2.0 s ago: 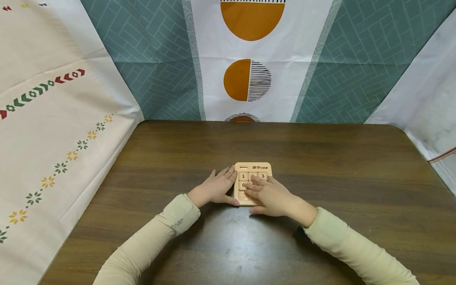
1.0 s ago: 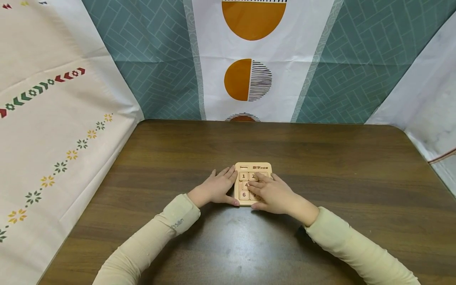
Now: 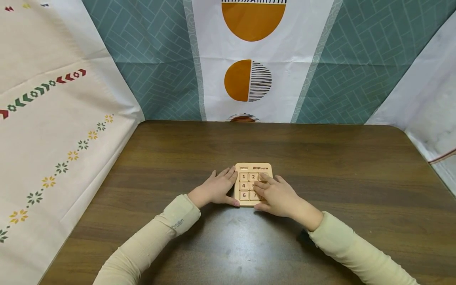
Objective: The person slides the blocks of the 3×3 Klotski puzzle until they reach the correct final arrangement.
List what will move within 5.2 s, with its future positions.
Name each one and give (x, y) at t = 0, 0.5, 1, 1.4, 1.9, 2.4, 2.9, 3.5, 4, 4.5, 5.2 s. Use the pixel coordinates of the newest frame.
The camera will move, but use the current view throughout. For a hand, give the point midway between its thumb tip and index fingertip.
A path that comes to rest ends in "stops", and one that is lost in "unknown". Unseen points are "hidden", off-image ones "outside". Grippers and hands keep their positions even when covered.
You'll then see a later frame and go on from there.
wooden number 6 tile: (244, 196) (244, 196) (244, 196) (244, 196) (244, 196) (244, 196) (245, 196) hidden hidden (254, 195) (254, 193)
wooden number 4 tile: (244, 186) (244, 186) (244, 186) (244, 186) (244, 186) (244, 186) (244, 186) (244, 186) (244, 196) stops
wooden number 5 tile: (254, 186) (254, 186) (254, 186) (254, 186) (254, 186) (254, 186) hidden hidden hidden (251, 186) (244, 185)
right hand: (253, 198) (263, 204) (261, 196) (257, 207) (254, 206) (251, 209) (244, 208) (247, 202) (243, 210) (251, 199) (254, 206)

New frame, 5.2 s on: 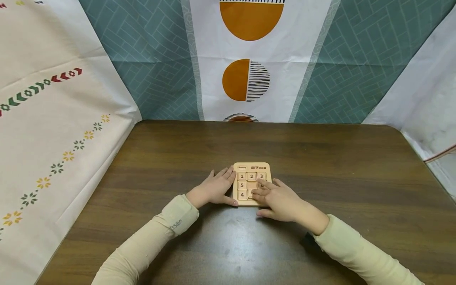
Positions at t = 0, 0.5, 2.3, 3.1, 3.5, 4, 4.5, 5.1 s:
wooden number 4 tile: (242, 195) (242, 195) (242, 195) (242, 195) (242, 195) (242, 195) (242, 186) (242, 186)
wooden number 5 tile: (242, 185) (242, 185) (242, 185) (242, 186) (252, 185) stops
wooden number 7 tile: hidden (263, 195) (253, 195) (253, 195) (253, 195) hidden hidden hidden
right hand: (252, 206) (259, 202) (250, 198) (244, 196) (251, 197) (245, 206) (245, 199) unknown

